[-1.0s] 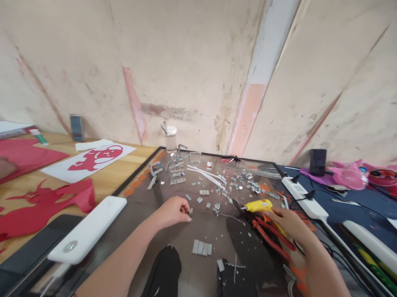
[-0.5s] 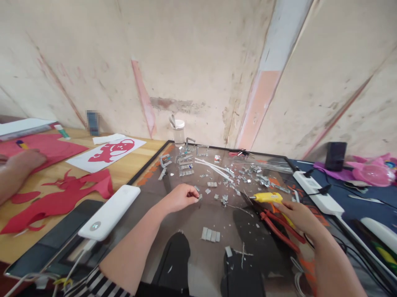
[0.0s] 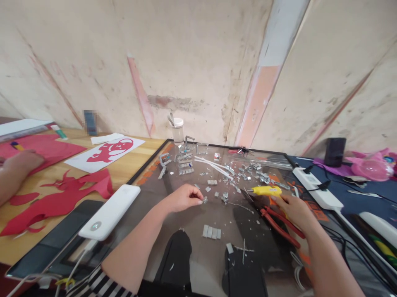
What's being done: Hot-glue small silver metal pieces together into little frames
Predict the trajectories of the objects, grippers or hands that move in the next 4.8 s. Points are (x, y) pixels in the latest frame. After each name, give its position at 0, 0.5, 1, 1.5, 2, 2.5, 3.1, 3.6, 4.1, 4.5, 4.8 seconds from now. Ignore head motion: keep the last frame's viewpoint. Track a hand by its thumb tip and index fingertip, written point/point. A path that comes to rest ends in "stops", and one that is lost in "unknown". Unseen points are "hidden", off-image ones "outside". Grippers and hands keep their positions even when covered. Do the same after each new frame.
small silver metal piece: (205, 200) (206, 202) (212, 205) (217, 207) (224, 206) (233, 209) (232, 211) (229, 208) (227, 228) stops
strip of joined silver metal pieces: (212, 233) (212, 233) (212, 233) (212, 233) (212, 233) (212, 233) (212, 233) (212, 233) (212, 233) (215, 227) (214, 224)
left hand: (202, 203)/(202, 203) (203, 205)/(203, 205) (209, 208)/(210, 208) (213, 211)/(214, 212) (214, 212)/(209, 215) (209, 194)/(212, 201) (214, 200)/(209, 207) (219, 213)/(218, 210) (214, 248)/(214, 227) (213, 234)/(214, 224) (213, 232)/(214, 221)
right hand: (272, 197)/(276, 207) (272, 195)/(279, 203) (236, 203)/(236, 199) (220, 214)/(219, 205) (226, 210)/(224, 206) (233, 213)/(227, 205) (231, 213)/(230, 209) (235, 209)/(232, 210) (237, 229)/(232, 229) (236, 228)/(230, 232) (236, 228)/(227, 228)

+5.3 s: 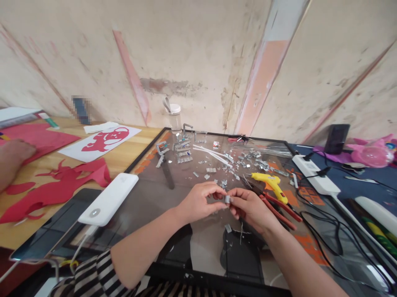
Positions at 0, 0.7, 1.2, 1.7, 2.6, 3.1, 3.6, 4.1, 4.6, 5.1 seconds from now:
small silver metal piece: (228, 200) (204, 201) (218, 203) (221, 206) hidden hidden hidden hidden hidden hidden
left hand: (227, 205)/(227, 198) (201, 202)/(203, 201) (217, 206)/(218, 203) (218, 210)/(220, 204) (210, 214)/(209, 201) (211, 216)/(210, 209) (212, 215)/(210, 209) (213, 215)/(212, 208) stops
right hand: (227, 198)/(227, 200) (225, 213)/(221, 206) (227, 209)/(222, 197) (233, 204)/(222, 201) (229, 200)/(229, 207) (225, 207)/(224, 214) (225, 210)/(219, 207) (225, 209)/(222, 213) stops

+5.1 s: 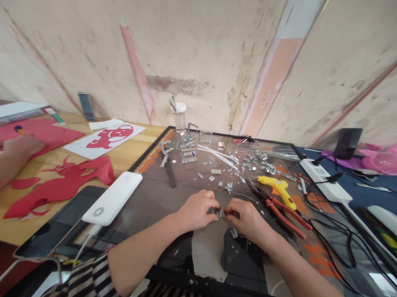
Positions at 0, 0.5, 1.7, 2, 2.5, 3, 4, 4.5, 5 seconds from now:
strip of joined silver metal pieces: (218, 213) (216, 213) (218, 213) (218, 213) (217, 210) (217, 210) (214, 208) stops
left hand: (218, 219)/(219, 212) (214, 227)/(216, 207) (218, 221)/(217, 213) (219, 220)/(218, 214) (218, 218)/(218, 211) (219, 216)/(218, 210) (213, 215)/(214, 195) (205, 208)/(200, 209) (206, 208)/(203, 209)
right hand: (230, 216)/(229, 220) (234, 218)/(227, 215) (229, 215)/(225, 216) (229, 215)/(226, 217) (233, 217)/(223, 217) (231, 223)/(225, 218) (232, 217)/(222, 217) (228, 222)/(220, 212) (233, 219)/(221, 216)

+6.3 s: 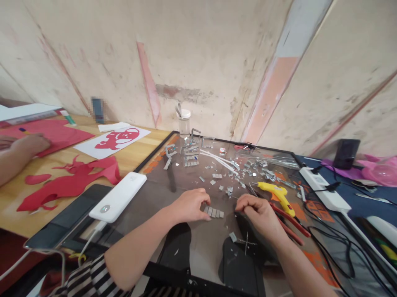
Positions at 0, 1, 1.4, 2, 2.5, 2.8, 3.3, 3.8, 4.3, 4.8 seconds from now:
strip of joined silver metal pieces: (215, 213) hidden hidden (212, 204) stops
left hand: (209, 221)/(209, 208) (229, 210)/(229, 209) (226, 208)/(224, 212) (212, 186)/(205, 204) (223, 207)/(221, 210) (223, 205)/(213, 219) (228, 219)/(219, 221) (224, 216)/(219, 223) (227, 213)/(211, 223) (226, 207)/(212, 221)
right hand: (246, 210)/(240, 214) (225, 205)/(233, 214) (223, 211)/(231, 217) (235, 201)/(239, 211) (229, 204)/(231, 210) (227, 207)/(230, 214) (226, 216)/(227, 223) (223, 219)/(227, 227) (223, 221)/(226, 225) (224, 223)/(224, 225)

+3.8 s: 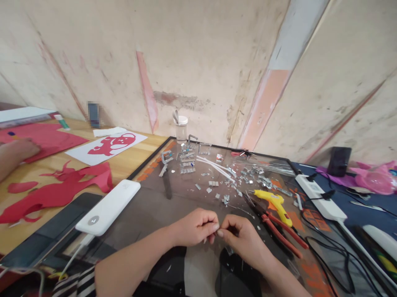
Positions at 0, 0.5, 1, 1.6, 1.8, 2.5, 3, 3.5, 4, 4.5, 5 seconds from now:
left hand: (220, 228)/(214, 236) (223, 225)/(207, 235) (222, 219)/(208, 233) (220, 219)/(209, 224) (220, 218)/(205, 226) (217, 205)/(216, 213) (197, 184)/(190, 200) (201, 192)/(196, 200) (202, 221)/(206, 213) (204, 218)/(204, 212) (205, 216)/(204, 212)
right hand: (219, 231)/(223, 239) (219, 233)/(222, 238) (220, 236)/(220, 238) (220, 234)/(211, 213) (218, 235)/(210, 217) (225, 227)/(212, 208) (229, 223)/(219, 213) (227, 219)/(231, 230) (234, 214)/(230, 212) (239, 191)/(240, 189) (238, 195)/(235, 192)

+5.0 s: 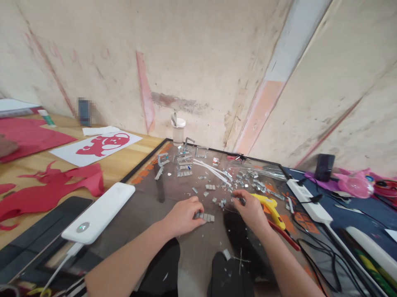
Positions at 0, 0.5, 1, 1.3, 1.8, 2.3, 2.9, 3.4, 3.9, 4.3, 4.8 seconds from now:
small silver metal piece: (233, 198) (222, 209) (215, 218) (214, 233) hidden hidden hidden hidden (206, 235) stops
small silver metal piece: (206, 194) (206, 194) (206, 194) (206, 194) (206, 194) (206, 194) (205, 195) (223, 210) (219, 221) (218, 223) (216, 214)
left hand: (202, 221)/(202, 216) (215, 214)/(216, 209) (212, 221)/(212, 221) (211, 234)/(214, 234) (204, 238)/(211, 243) (203, 235)/(212, 237) (203, 239)/(208, 241) (211, 242)/(210, 239) (220, 226)/(218, 219) (219, 229)/(218, 221) (215, 218)/(217, 211)
right hand: (235, 199)/(232, 195) (225, 208)/(222, 207) (232, 205)/(231, 204) (245, 199)/(242, 197) (238, 202)/(235, 201) (237, 203)/(232, 200) (209, 195)/(204, 194) (226, 212)/(220, 212) (223, 226)/(222, 209) (230, 225)/(225, 209) (272, 208)/(270, 200)

